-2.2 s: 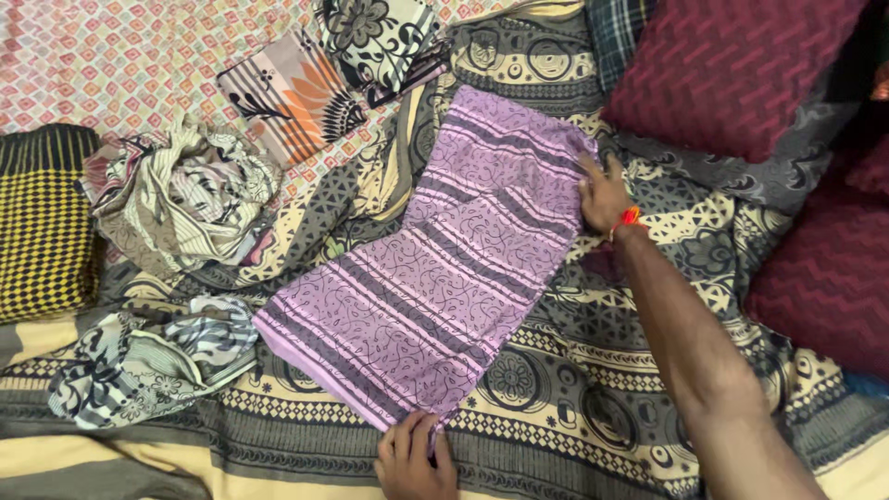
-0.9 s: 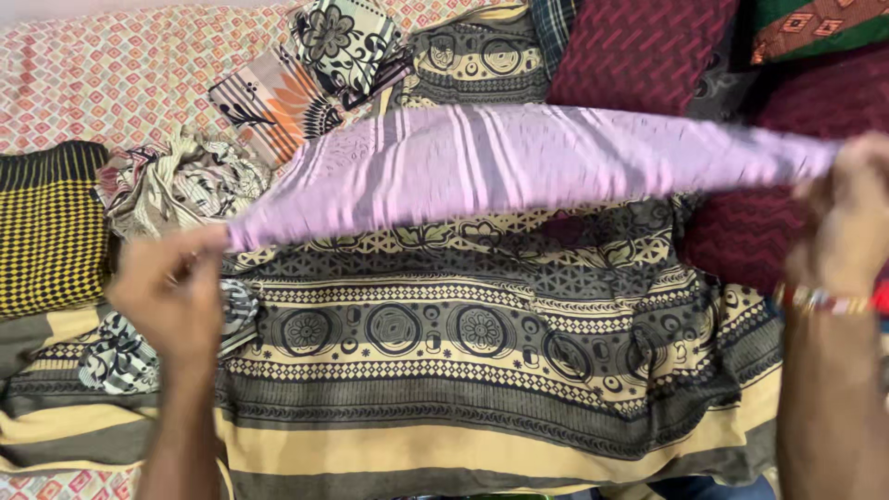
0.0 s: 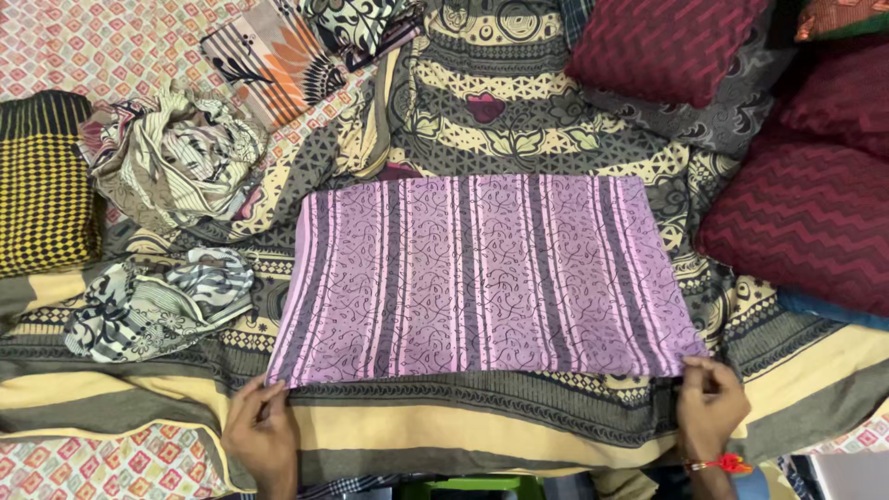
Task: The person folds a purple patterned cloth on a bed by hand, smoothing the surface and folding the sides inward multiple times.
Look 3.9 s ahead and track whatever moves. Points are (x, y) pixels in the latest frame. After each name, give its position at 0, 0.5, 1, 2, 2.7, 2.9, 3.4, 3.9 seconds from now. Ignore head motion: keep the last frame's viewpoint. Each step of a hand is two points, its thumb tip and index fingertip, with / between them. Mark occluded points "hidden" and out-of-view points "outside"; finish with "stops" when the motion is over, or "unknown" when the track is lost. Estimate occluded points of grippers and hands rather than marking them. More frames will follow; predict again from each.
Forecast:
purple patterned cloth: (483, 275) (482, 275) (482, 275) (482, 275) (487, 273) (483, 265) (495, 131) (478, 253)
left hand: (280, 391)/(277, 384) (438, 344)/(440, 322) (343, 346)/(309, 320) (449, 238)/(443, 214) (323, 196)/(319, 186) (304, 171)/(307, 164) (169, 181)/(181, 166) (293, 359)/(296, 344)
right hand: (697, 364)/(690, 362) (431, 367)/(413, 339) (651, 304)/(676, 274) (471, 228)/(464, 204) (642, 188)/(643, 182) (669, 162)/(660, 147) (867, 133)/(862, 117) (685, 323)/(686, 313)

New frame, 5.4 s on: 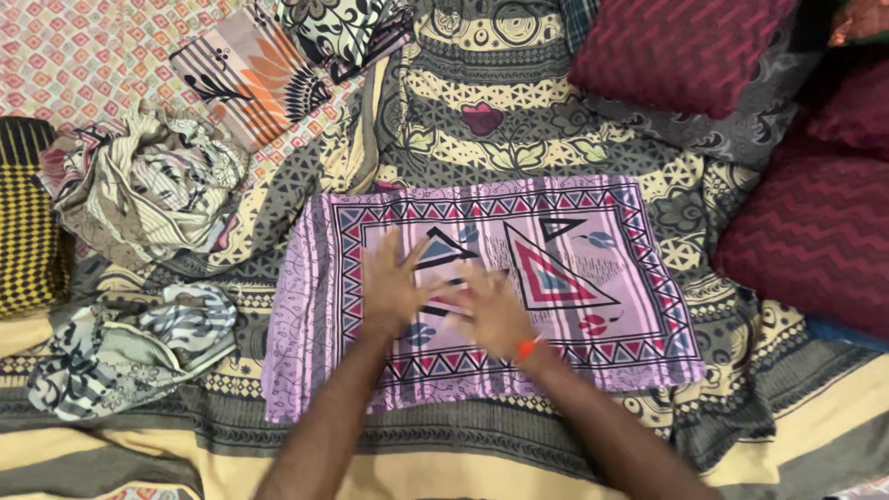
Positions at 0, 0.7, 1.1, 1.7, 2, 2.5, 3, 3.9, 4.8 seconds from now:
purple patterned cloth: (481, 292) (481, 292) (481, 292) (481, 292) (481, 292) (481, 292) (481, 292) (491, 287) (387, 143)
left hand: (433, 276)/(418, 236) (422, 239)/(409, 205) (391, 232)/(363, 200) (371, 331)/(358, 296) (373, 330)/(360, 296) (377, 327)/(363, 292) (399, 281)/(380, 249) (346, 213)/(334, 188) (406, 362)/(415, 345)
right hand: (452, 320)/(450, 280) (448, 253)/(443, 223) (597, 218)/(608, 195) (642, 305)/(663, 278) (465, 367)/(458, 331) (648, 301)/(672, 277) (559, 254)/(566, 226) (630, 190)/(623, 175) (710, 34)/(728, 8)

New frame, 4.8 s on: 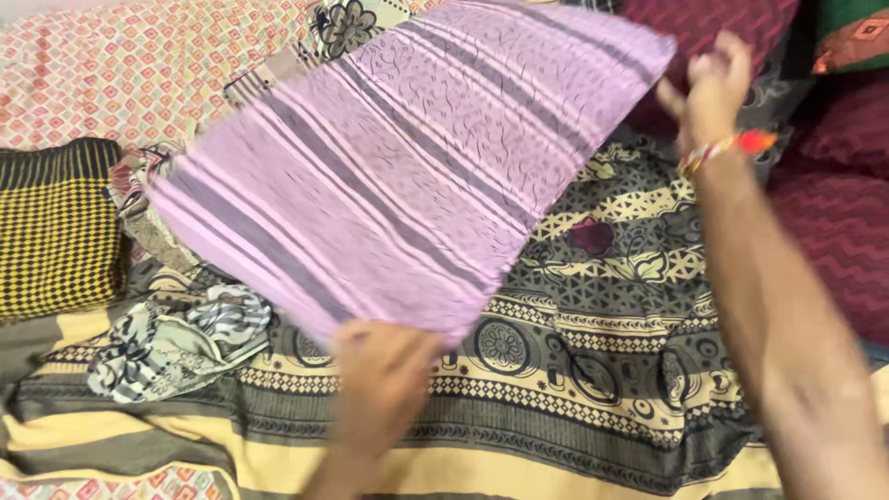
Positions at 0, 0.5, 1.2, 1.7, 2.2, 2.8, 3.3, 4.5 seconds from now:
purple patterned cloth: (410, 167) (468, 239) (479, 263) (540, 27) (475, 224) (477, 227) (480, 228) (474, 238)
left hand: (424, 358)/(433, 342) (399, 325)/(382, 312) (350, 304)/(369, 313) (292, 22)/(337, 22) (390, 350)/(368, 343) (440, 366)/(434, 359) (451, 366)/(432, 350) (371, 372)/(348, 370)
right hand: (701, 67)/(715, 45) (534, 365)/(543, 351) (593, 338)/(578, 332) (803, 32)/(824, 17) (593, 327)/(594, 321) (556, 353)/(557, 338) (590, 352)/(591, 349) (577, 349)/(589, 336)

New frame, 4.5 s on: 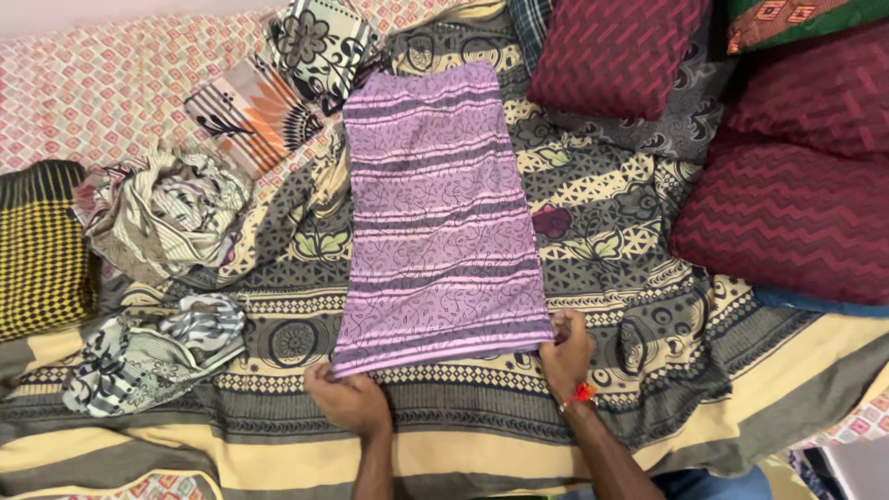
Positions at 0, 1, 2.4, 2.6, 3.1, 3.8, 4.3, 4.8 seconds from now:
purple patterned cloth: (439, 225) (437, 219) (448, 251) (449, 257) (468, 282) (493, 327) (500, 341) (501, 338)
left hand: (345, 360)/(322, 359) (502, 353)/(491, 311) (458, 294)/(464, 269) (476, 318)/(484, 288) (472, 328)/(490, 295) (484, 314)/(483, 298) (485, 333)/(493, 302) (494, 369)/(500, 327)
right hand: (546, 327)/(557, 313) (516, 333)/(525, 320) (509, 351)/(516, 343) (527, 352)/(529, 336) (539, 348)/(543, 355) (534, 365)/(543, 351) (544, 368)/(557, 377) (544, 368)/(555, 361)

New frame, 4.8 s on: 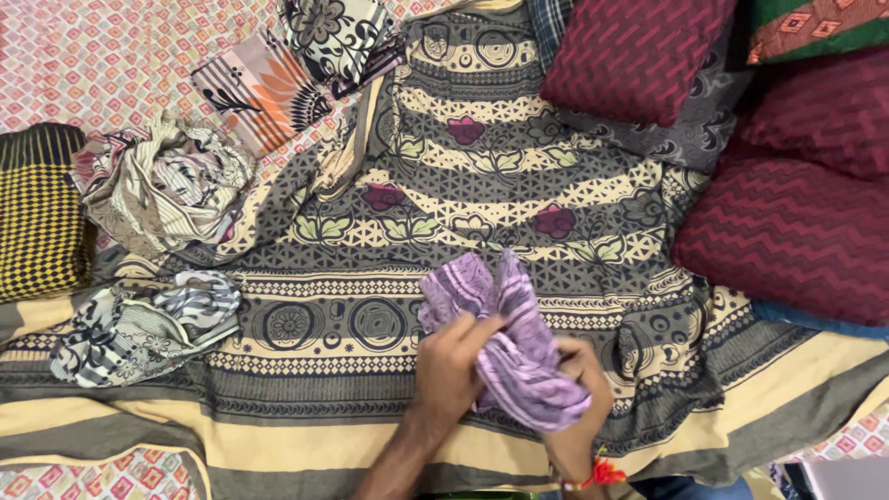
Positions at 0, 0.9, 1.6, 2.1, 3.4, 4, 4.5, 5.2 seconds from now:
purple patterned cloth: (506, 333) (498, 389) (493, 352) (500, 331) (476, 343) (505, 358) (484, 361) (398, 340)
left hand: (497, 364)/(506, 323) (487, 422)/(506, 363) (448, 354)/(455, 333) (262, 302)/(282, 296) (274, 313)/(291, 317) (478, 347)/(498, 330) (410, 310)/(411, 296) (278, 307)/(281, 290)
right hand: (546, 366)/(557, 360) (514, 327)/(525, 300) (587, 291)/(591, 288) (757, 291)/(748, 299) (604, 318)/(609, 314) (567, 377)/(566, 373) (573, 404)/(594, 375) (570, 351)/(573, 323)

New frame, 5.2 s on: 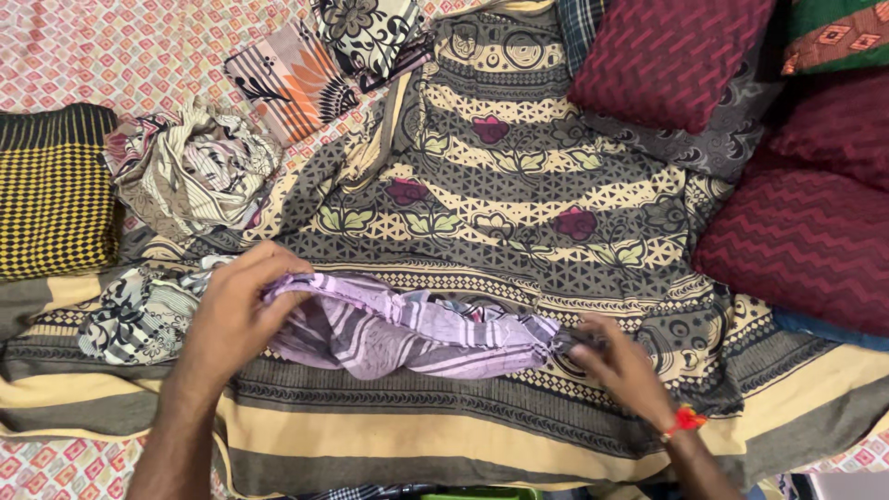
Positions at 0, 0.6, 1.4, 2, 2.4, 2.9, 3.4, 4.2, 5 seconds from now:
purple patterned cloth: (414, 331) (412, 312) (482, 307) (527, 303) (527, 310) (522, 311) (498, 304) (481, 309) (474, 310)
left hand: (302, 291)/(306, 274) (227, 279)/(230, 259) (312, 264)/(328, 262) (460, 451)/(471, 431) (479, 239)/(482, 234) (418, 284)/(430, 270) (350, 266)/(340, 244) (294, 301)/(288, 294) (283, 307)/(279, 293)
right hand: (581, 350)/(585, 323) (626, 303)/(620, 300) (681, 248)/(680, 238) (700, 268)/(691, 257) (561, 270)/(565, 257) (552, 276)/(555, 259) (549, 275)/(552, 258) (536, 283)/(539, 266) (470, 416)/(455, 399)

